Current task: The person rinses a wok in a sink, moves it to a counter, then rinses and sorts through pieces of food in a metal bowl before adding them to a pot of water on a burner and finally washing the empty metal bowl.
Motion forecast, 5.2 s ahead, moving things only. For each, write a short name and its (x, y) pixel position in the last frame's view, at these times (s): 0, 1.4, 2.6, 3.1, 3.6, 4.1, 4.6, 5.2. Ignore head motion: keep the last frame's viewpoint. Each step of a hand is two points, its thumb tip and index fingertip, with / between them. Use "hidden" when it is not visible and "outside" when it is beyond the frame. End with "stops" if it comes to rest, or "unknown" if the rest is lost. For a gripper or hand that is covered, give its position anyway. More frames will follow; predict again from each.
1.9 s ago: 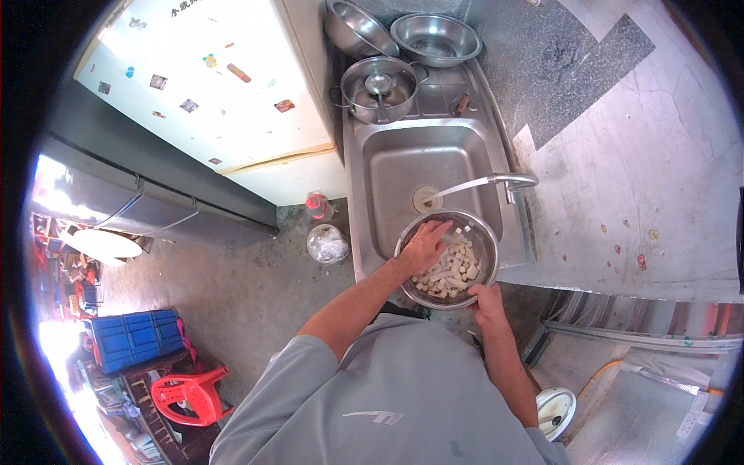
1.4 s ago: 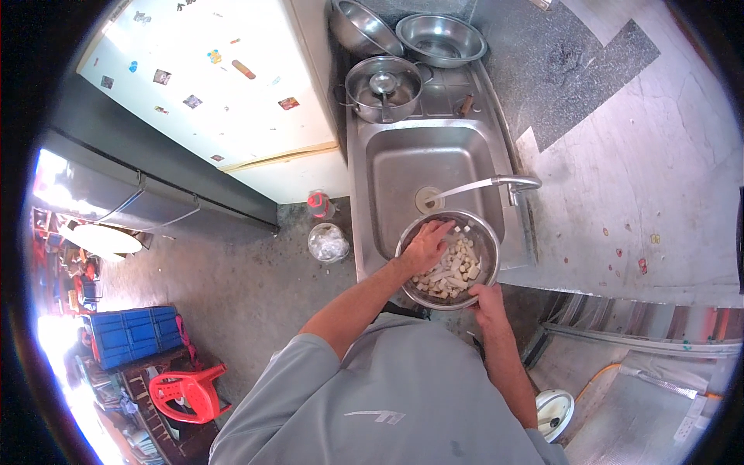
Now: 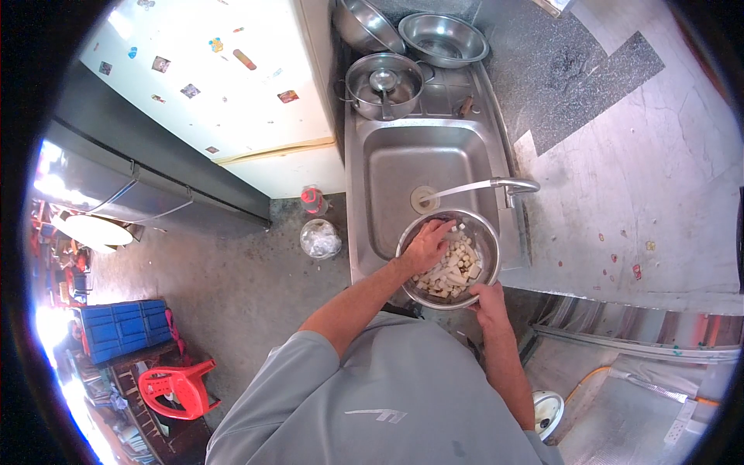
large stainless steel bowl: (449, 258) (449, 253) (443, 242) (443, 235) (442, 228) (441, 222) stops
white food pieces and beans: (453, 266) (456, 258) (452, 248) (452, 241) (451, 232) (450, 226) stops
left hand: (445, 244)/(453, 223) (448, 241)/(454, 220) (442, 231)/(443, 207) (442, 225)/(440, 202) (440, 217)/(437, 194) (439, 212)/(435, 190) stops
right hand: (473, 290)/(473, 273) (475, 282)/(475, 263) (472, 265)/(474, 242) (471, 257)/(473, 234) (471, 246)/(469, 223) (469, 239)/(468, 216) (465, 237)/(468, 215) (464, 230)/(460, 213)

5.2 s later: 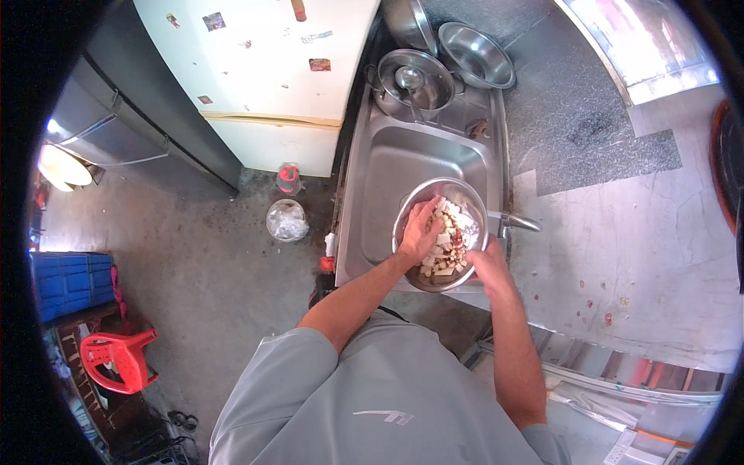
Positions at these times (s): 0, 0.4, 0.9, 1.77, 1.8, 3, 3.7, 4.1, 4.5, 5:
large stainless steel bowl: (441, 235) (438, 236) (441, 273) (461, 332) (460, 334) (467, 353) (431, 416) outside outside outside
white food pieces and beans: (449, 241) (444, 242) (440, 276) (455, 322) (455, 323) (467, 344) (434, 411) outside outside outside
chrome swivel faucet: (520, 221) (520, 221) (520, 221) (520, 221) (520, 221) (547, 239) (553, 257) hidden hidden hidden
left hand: (439, 222)/(438, 199) (432, 223)/(434, 202) (444, 267)/(458, 252) (467, 197)/(468, 194) (468, 199)/(469, 195) (492, 247)/(491, 226) (434, 387)/(433, 384) (359, 464)/(358, 460) outside outside
right hand: (470, 254)/(465, 236) (465, 263)/(466, 241) (455, 308)/(457, 296) (455, 367)/(463, 356) (454, 368)/(461, 357) (454, 385)/(461, 375) (401, 430)/(407, 428) outside outside outside

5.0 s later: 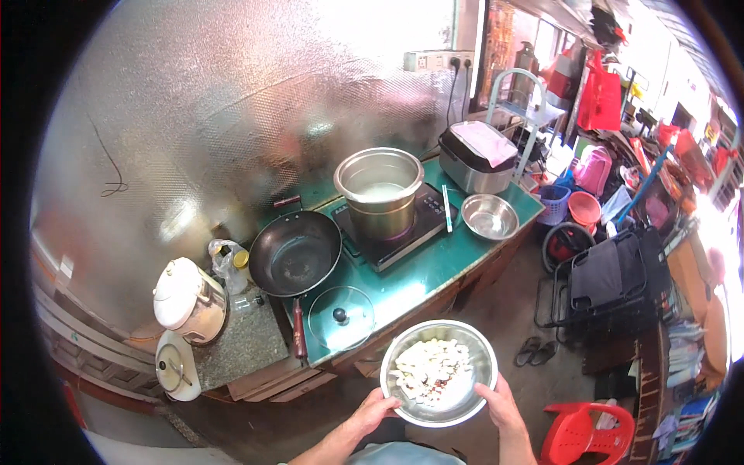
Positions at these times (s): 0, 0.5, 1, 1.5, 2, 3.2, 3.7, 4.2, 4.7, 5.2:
large stainless steel bowl: (438, 373) (474, 265) (475, 217) (469, 208) (466, 165) (430, 145) stops
white food pieces and beans: (432, 370) (467, 257) (469, 210) (464, 203) (455, 178) (416, 166) (415, 166) (419, 157) (421, 170) (411, 170)
left hand: (398, 401)/(406, 391) (447, 298)/(450, 293) (475, 253)/(464, 250) (475, 236)/(463, 234) (470, 193)/(464, 187) (434, 170)/(437, 167) stops
right hand: (477, 388)/(479, 369) (508, 295)/(513, 275) (525, 213)/(515, 210) (492, 173)/(482, 162) (453, 167)/(447, 153) (405, 161)/(403, 164) (388, 153)/(388, 156) (412, 136)/(411, 137) (415, 165)/(408, 164) (403, 163)/(401, 169)

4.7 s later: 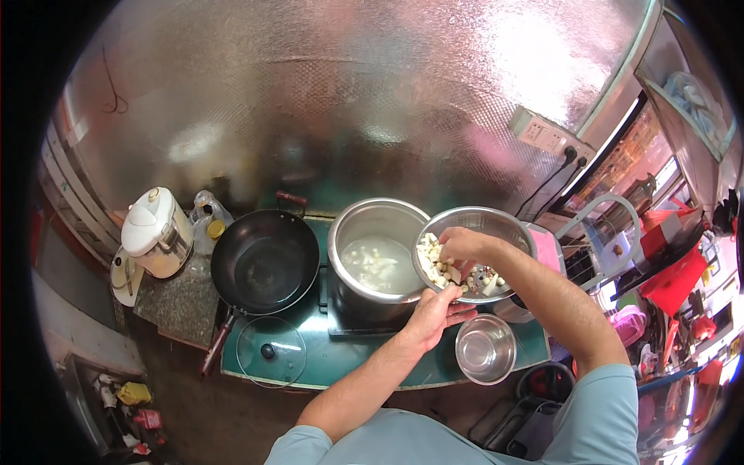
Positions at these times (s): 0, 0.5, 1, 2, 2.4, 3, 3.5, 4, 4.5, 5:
white food pieces and beans: (448, 265) (436, 259) (438, 263) (449, 261) (439, 259) (425, 251) (427, 259) (438, 253) (424, 252) (368, 263)
right hand: (444, 258)/(440, 247) (431, 247)/(427, 250) (427, 225)/(423, 222) (497, 252)/(487, 247) (480, 268)/(469, 256) (438, 261)/(428, 252) (432, 229)/(425, 217) (456, 239)/(450, 239) (434, 252)/(427, 250) (434, 224)/(425, 215)

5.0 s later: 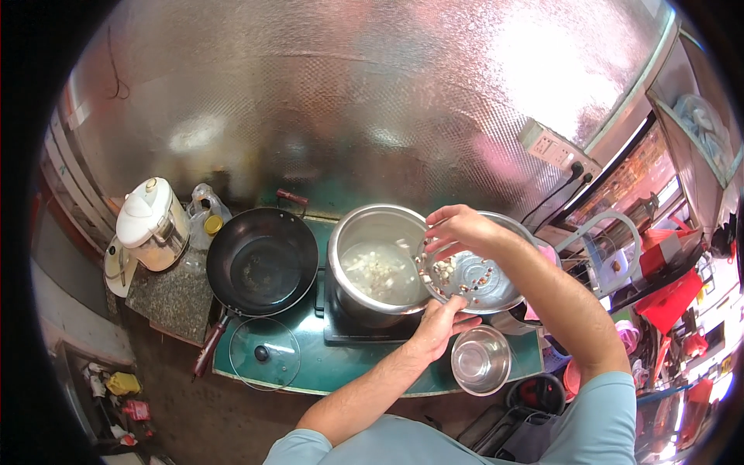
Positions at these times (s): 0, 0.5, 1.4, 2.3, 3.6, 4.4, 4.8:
right hand: (440, 235)/(431, 224) (486, 255)/(485, 251) (462, 250)/(458, 242) (440, 275)/(434, 268) (446, 275)/(436, 270) (447, 235)/(439, 232) (451, 238)/(441, 232)

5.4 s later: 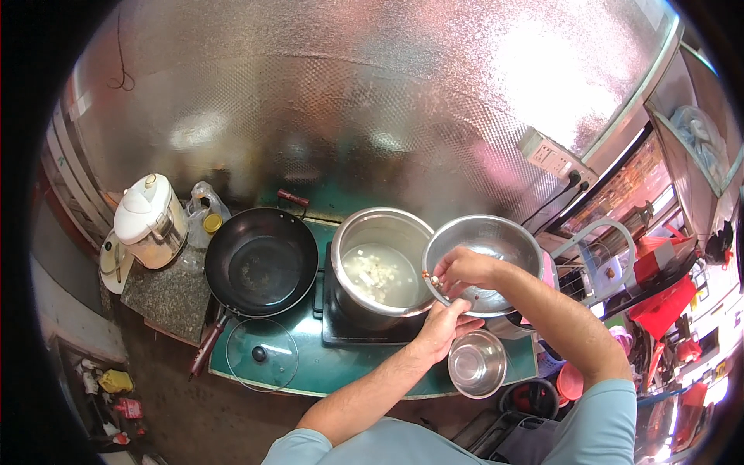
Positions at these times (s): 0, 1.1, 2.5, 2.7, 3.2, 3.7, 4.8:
right hand: (447, 278)/(437, 277) (477, 296)/(467, 299) (459, 275)/(448, 269) (456, 281)/(449, 278) (457, 283)/(452, 281) (459, 289)/(443, 289) (466, 274)/(458, 272)

